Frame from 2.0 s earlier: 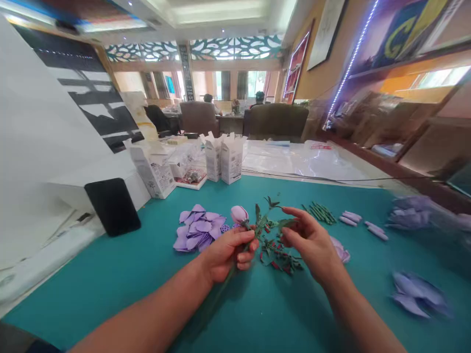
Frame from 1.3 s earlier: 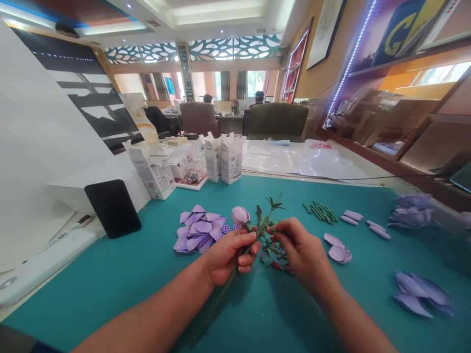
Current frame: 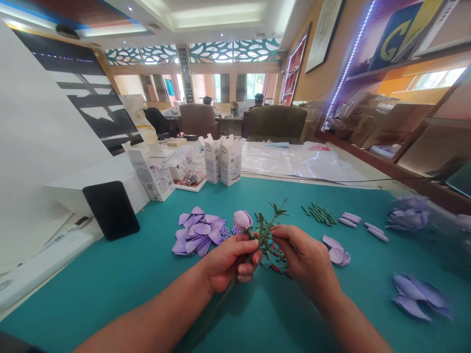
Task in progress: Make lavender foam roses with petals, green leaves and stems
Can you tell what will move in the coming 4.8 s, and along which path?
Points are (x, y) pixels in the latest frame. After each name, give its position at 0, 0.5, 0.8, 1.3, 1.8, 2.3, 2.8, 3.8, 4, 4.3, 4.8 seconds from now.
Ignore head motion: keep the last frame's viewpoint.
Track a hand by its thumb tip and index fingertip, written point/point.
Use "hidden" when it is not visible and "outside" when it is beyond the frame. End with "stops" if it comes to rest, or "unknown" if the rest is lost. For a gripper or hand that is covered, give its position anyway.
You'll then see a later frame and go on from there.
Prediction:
lavender rosebud on leafy green stem: (251, 240) (251, 241) (250, 240) (250, 240) (252, 235) (249, 237) (249, 238) (242, 231) (243, 230) (241, 231) (241, 227)
left hand: (263, 245)/(257, 249) (263, 245)/(259, 249) (263, 242)/(258, 239) (262, 239)/(255, 234) (257, 245)/(258, 237) (259, 241)/(255, 234) (259, 241)/(256, 234) (240, 214)/(241, 214) (242, 216)/(242, 213) (243, 218)/(238, 217) (241, 217)/(238, 217)
right hand: (277, 237)/(269, 239) (277, 237)/(268, 241) (274, 234)/(271, 225) (273, 232)/(267, 225) (275, 235)/(272, 235) (271, 233)/(265, 222) (269, 233)/(260, 229) (247, 275)/(251, 276) (247, 276)/(251, 276) (244, 277)/(248, 278) (239, 282)/(242, 281)

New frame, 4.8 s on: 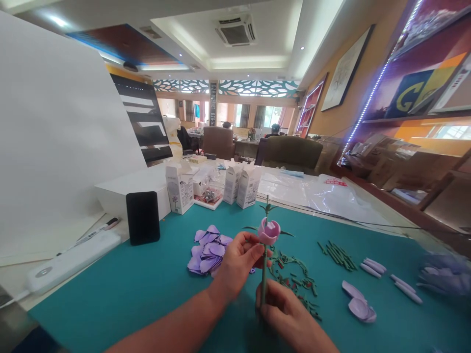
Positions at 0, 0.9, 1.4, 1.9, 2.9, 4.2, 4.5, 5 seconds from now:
lavender rosebud on leafy green stem: (265, 253) (262, 255) (268, 260) (255, 235) (217, 214) (218, 217) (208, 220) (208, 220)
left hand: (268, 243)/(261, 242) (268, 246)/(266, 249) (274, 254)/(280, 258) (261, 247)/(261, 240) (212, 223)/(214, 222) (215, 220)/(215, 223) (220, 243)/(225, 236) (221, 238)/(225, 230)
right hand: (260, 311)/(263, 311) (259, 299)/(252, 310) (259, 297)/(245, 301) (269, 284)/(256, 286) (270, 283)/(260, 290) (267, 284)/(258, 289) (265, 286)/(258, 293) (288, 270)/(280, 270)

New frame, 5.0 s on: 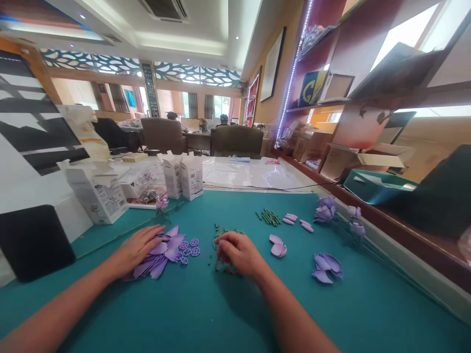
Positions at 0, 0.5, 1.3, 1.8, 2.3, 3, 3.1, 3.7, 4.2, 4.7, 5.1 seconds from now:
small purple wheel-shaped flower base: hidden hidden hidden (198, 257) (207, 246) (202, 246) stops
left hand: (159, 238)/(167, 229) (195, 225)/(185, 244) (176, 221)/(178, 218) (182, 227)/(185, 225) (186, 267)/(190, 261) (199, 243)/(199, 245) (199, 243)/(200, 245) (198, 242)/(198, 244) (200, 242)/(201, 242) (200, 247)/(203, 249) (203, 249)/(206, 251)
right hand: (218, 244)/(213, 247) (272, 216)/(268, 212) (207, 236)/(201, 236) (200, 244)/(196, 244) (204, 245)/(208, 248) (197, 251)/(203, 244) (197, 249)/(204, 243) (197, 249)/(203, 243) (201, 241)/(209, 249) (204, 238)/(207, 247) (200, 241)/(207, 248)

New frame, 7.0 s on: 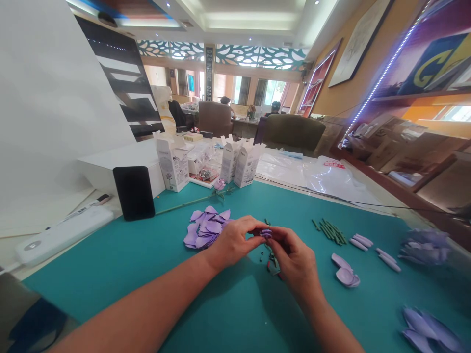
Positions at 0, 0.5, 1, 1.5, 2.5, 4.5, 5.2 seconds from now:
pale lavender rolled bud piece: hidden hidden hidden hidden hidden (348, 224) (281, 233)
left hand: (265, 239)/(271, 231) (268, 242)/(271, 236) (267, 243)/(272, 239) (268, 243)/(273, 242) (272, 234)/(268, 237) (270, 235)/(270, 236) (273, 251)/(274, 240)
right hand: (269, 238)/(267, 230) (270, 239)/(267, 243) (270, 241)/(268, 244) (271, 241)/(270, 247) (263, 245)/(260, 228) (348, 228)/(344, 221) (281, 237)/(285, 228)

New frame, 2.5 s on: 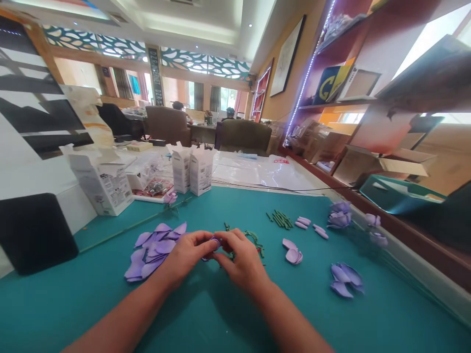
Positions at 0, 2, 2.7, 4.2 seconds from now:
pale lavender rolled bud piece: hidden (288, 214) (230, 238) (225, 244)
left hand: (221, 242)/(221, 245) (219, 244)/(222, 244) (224, 259)/(227, 246) (226, 250)/(226, 245)
right hand: (216, 255)/(211, 239) (288, 217)/(286, 211) (229, 243)/(235, 232) (223, 245)/(221, 243)

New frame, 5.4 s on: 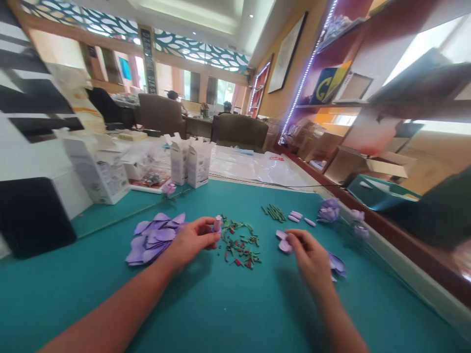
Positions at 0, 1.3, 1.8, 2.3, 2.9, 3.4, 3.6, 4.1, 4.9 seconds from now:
pale lavender rolled bud piece: (218, 224) (220, 224) (221, 225) (217, 222) (219, 222) (221, 222) (222, 223) (224, 224) (212, 216)
purple rose petal: hidden (327, 261) (325, 266) (233, 221) (220, 230) (220, 230) (219, 228) (219, 228) (215, 223)
left hand: (224, 236)/(221, 226) (226, 235)/(223, 227) (225, 238)/(226, 227) (220, 233)/(223, 224) (219, 229)/(222, 223) (219, 227)/(223, 223) (219, 227)/(223, 225) (218, 231)/(223, 226) (217, 221)/(216, 217)
right hand: (290, 236)/(286, 236) (332, 276)/(327, 276) (325, 273)/(328, 273) (238, 224)/(234, 225) (229, 234)/(222, 231) (226, 236)/(221, 233) (226, 236)/(221, 234) (226, 237)/(221, 234) (280, 236)/(275, 233)

